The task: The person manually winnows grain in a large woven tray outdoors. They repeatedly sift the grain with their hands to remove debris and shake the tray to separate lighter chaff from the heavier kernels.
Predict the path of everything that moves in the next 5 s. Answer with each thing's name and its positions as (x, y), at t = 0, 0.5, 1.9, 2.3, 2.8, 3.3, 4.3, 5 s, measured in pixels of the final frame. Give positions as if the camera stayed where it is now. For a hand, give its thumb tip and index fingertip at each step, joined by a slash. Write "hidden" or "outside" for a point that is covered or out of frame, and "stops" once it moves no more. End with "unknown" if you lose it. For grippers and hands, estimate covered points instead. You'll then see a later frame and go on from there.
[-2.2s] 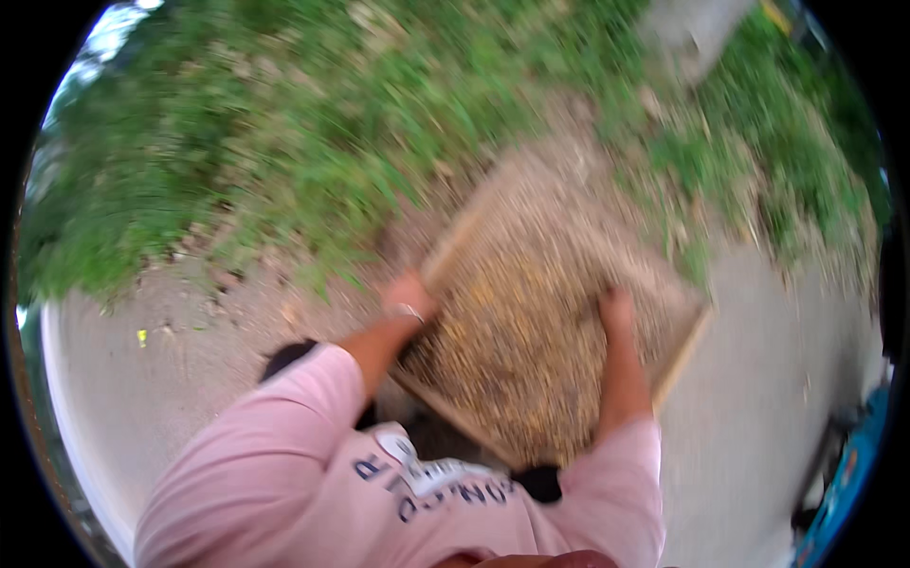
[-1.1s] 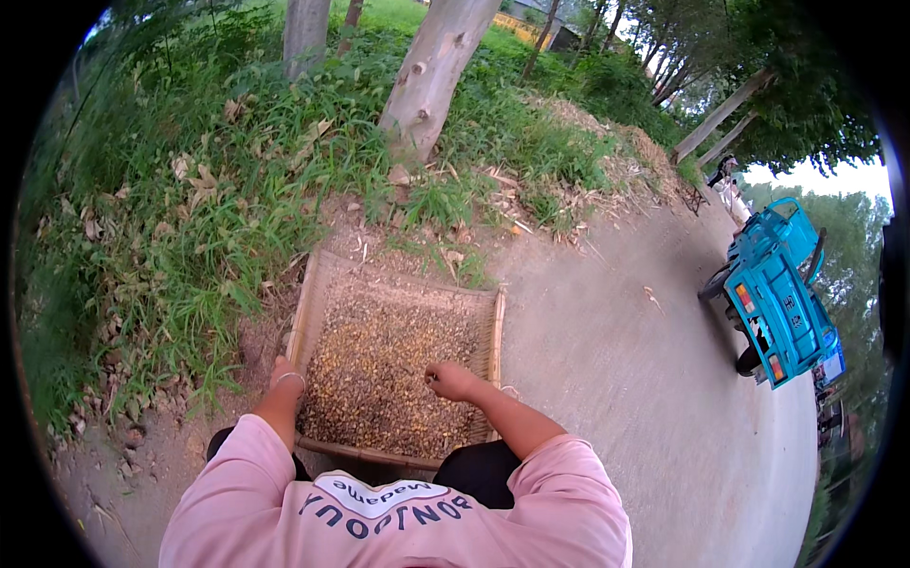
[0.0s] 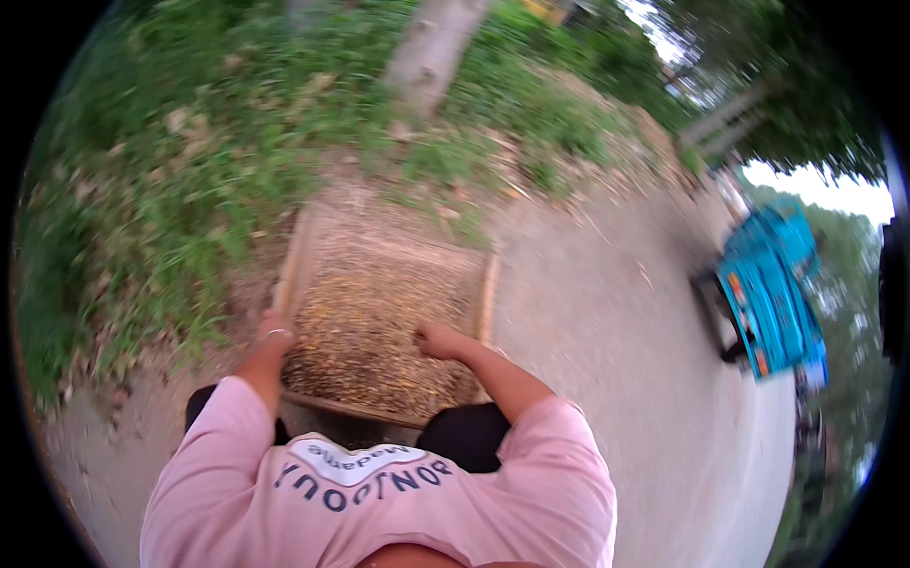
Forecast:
woven bamboo winnowing tray of grain: (384, 318) (390, 329) stops
left hand: (305, 335)/(289, 327) (293, 325)/(275, 319) (293, 329)/(278, 319) (294, 334)/(277, 321) (299, 323)/(278, 320) (295, 329)/(271, 328) stops
right hand: (429, 353)/(432, 351) (427, 357)/(426, 354) (438, 374)/(440, 381) (454, 393)/(459, 396) (470, 261)/(470, 255) (469, 292)/(474, 282) (454, 281)/(458, 272) (447, 274)/(451, 271)

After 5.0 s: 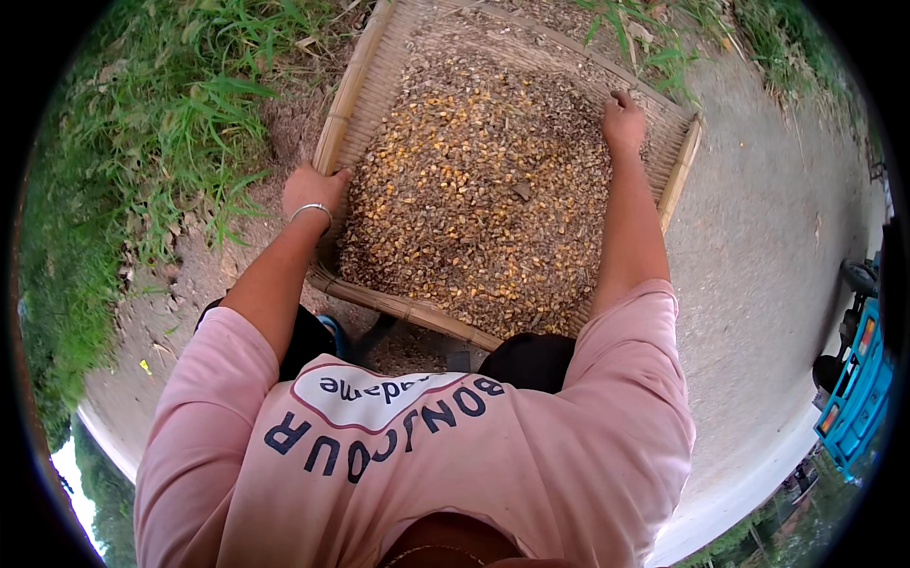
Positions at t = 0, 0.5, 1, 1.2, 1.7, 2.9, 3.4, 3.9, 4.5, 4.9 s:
right hand: (608, 99)/(613, 95) (539, 88)/(552, 70) (568, 82)/(566, 78) (588, 80)/(584, 73) (541, 83)/(539, 72) (629, 53)/(635, 44) (597, 94)/(619, 95) (558, 95)/(556, 86) (605, 40)/(605, 40) (464, 137)/(460, 115)

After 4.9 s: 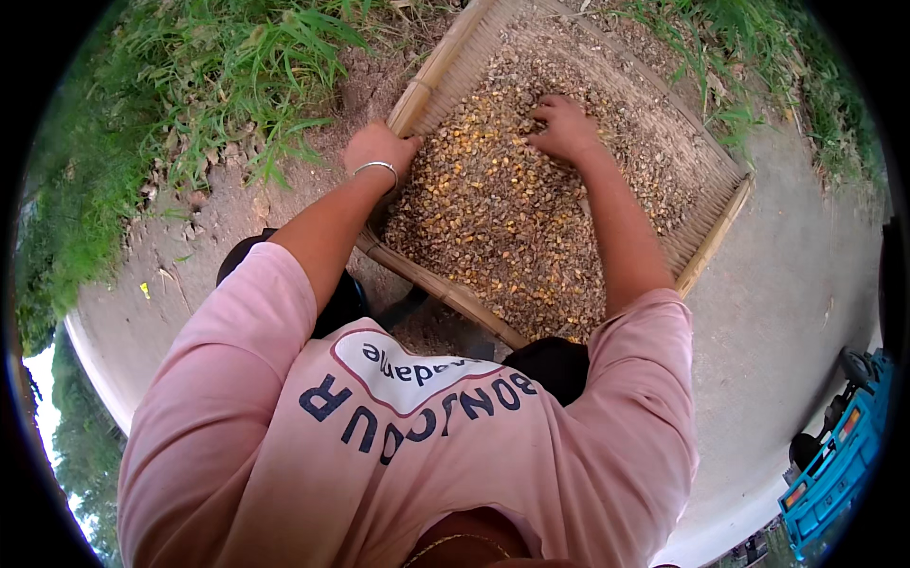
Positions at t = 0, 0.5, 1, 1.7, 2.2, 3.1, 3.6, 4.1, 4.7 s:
right hand: (533, 138)/(533, 116) (623, 223)/(633, 181) (506, 226)/(488, 198) (518, 154)/(510, 128) (584, 186)/(581, 167) (607, 156)/(581, 138) (604, 134)/(612, 114) (431, 166)/(441, 147) (505, 228)/(491, 215)

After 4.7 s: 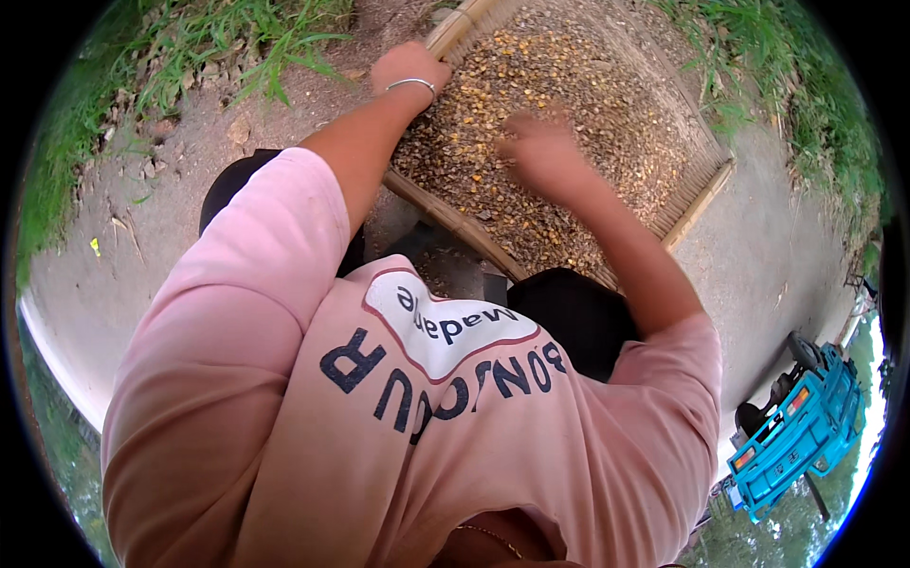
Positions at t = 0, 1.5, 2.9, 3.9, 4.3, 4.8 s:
woven bamboo winnowing tray of grain: (555, 121) (559, 139) (555, 149) stops
left hand: (442, 66)/(419, 61) (452, 63)/(428, 56) (441, 62)/(421, 48) (462, 50)/(423, 48) (447, 58)/(425, 47) (448, 63)/(426, 48)
right hand: (522, 168)/(508, 154) (487, 228)/(496, 211) (575, 157)/(558, 146) (583, 170)/(588, 144) (545, 172)/(556, 164) (531, 170)/(548, 155)

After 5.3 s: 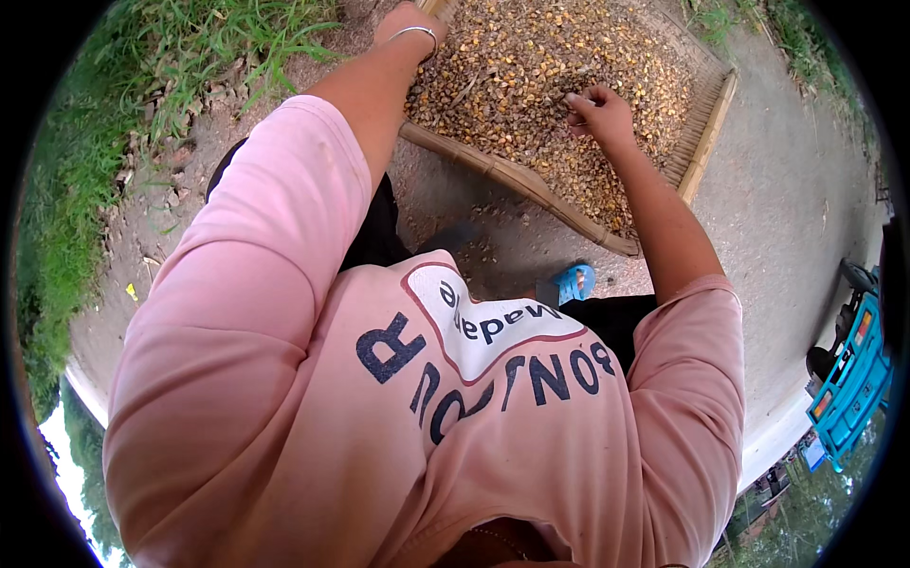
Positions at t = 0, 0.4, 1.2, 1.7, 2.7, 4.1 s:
right hand: (567, 98)/(573, 100) (547, 113)/(550, 101) (572, 75)/(583, 70) (513, 72)/(509, 64) (488, 77)/(492, 74) (439, 90)/(442, 84)

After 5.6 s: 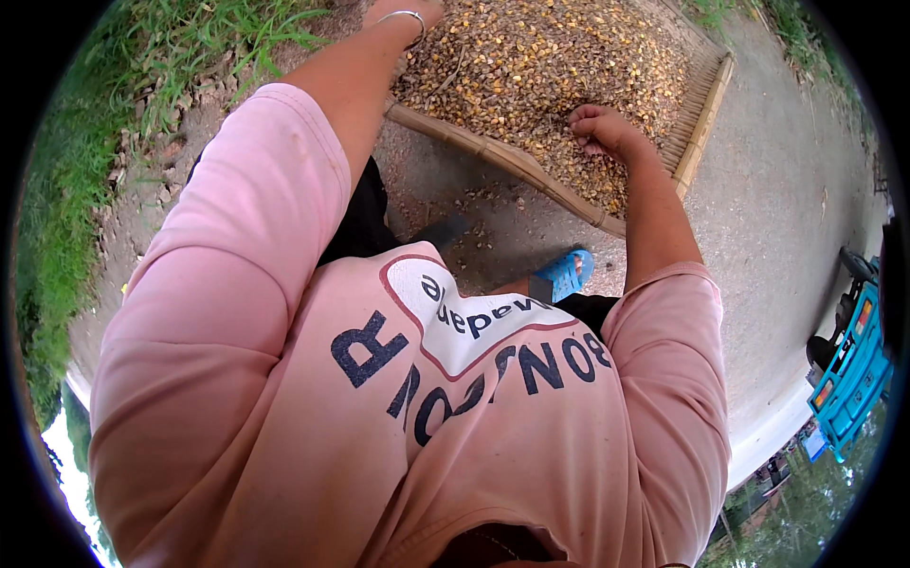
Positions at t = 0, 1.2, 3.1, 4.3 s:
right hand: (569, 129)/(567, 126) (546, 98)/(538, 96) outside (614, 42)/(620, 27)

